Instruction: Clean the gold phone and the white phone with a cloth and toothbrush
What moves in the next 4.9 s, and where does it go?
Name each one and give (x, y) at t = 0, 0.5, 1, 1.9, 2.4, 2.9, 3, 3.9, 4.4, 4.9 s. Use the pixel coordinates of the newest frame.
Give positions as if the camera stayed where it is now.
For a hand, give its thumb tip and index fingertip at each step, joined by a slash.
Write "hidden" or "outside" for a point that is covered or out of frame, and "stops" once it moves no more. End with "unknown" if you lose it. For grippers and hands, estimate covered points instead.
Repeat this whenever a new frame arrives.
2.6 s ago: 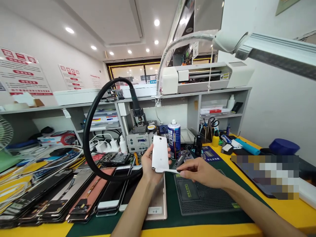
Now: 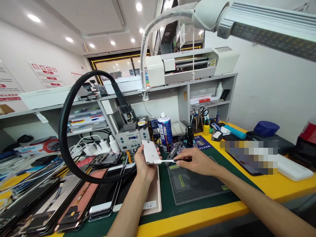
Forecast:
black and white toothbrush: (172, 161) (169, 162) (168, 163) (166, 164) (168, 162) (170, 159) stops

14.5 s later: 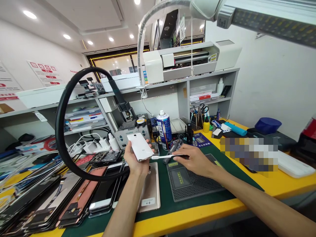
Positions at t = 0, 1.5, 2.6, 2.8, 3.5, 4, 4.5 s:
left hand: (133, 141)/(142, 136) (130, 143)/(138, 137) (131, 143)/(139, 139) (131, 143)/(140, 139) (129, 143)/(138, 139) (131, 141)/(138, 140) (140, 136)/(140, 142)

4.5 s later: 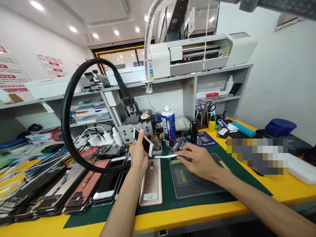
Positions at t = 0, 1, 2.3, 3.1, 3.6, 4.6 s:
white smartphone: (145, 142) (147, 140) (145, 142) (149, 143) (148, 143) (152, 144)
left hand: (144, 131)/(143, 137) (146, 135)/(142, 133) (145, 137)/(141, 134) (147, 137)/(145, 134) (146, 136)/(145, 134) (151, 139)/(149, 135)

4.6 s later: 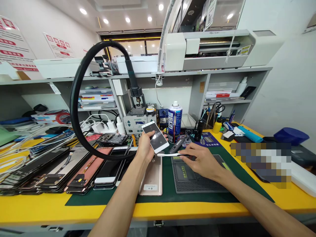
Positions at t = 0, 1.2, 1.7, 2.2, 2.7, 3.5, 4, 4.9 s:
white smartphone: (156, 137) (155, 137) (159, 135) (167, 142) (174, 150) (173, 151) (174, 150) (170, 148)
black and white toothbrush: (176, 155) (178, 154) (182, 148) (180, 152) (185, 140) (189, 137) stops
left hand: (156, 132)/(154, 128) (152, 128)/(157, 127) (150, 124)/(166, 124) (163, 128)/(176, 132) (169, 131)/(183, 140) (171, 133)/(184, 142) (172, 134)/(184, 144) (169, 132)/(179, 141)
right hand: (183, 156)/(177, 153) (184, 156)/(179, 153) (184, 151)/(180, 150) (184, 152)/(179, 151) (191, 142)/(186, 139) (194, 140)/(190, 137) (197, 140)/(192, 138) (197, 140)/(193, 137)

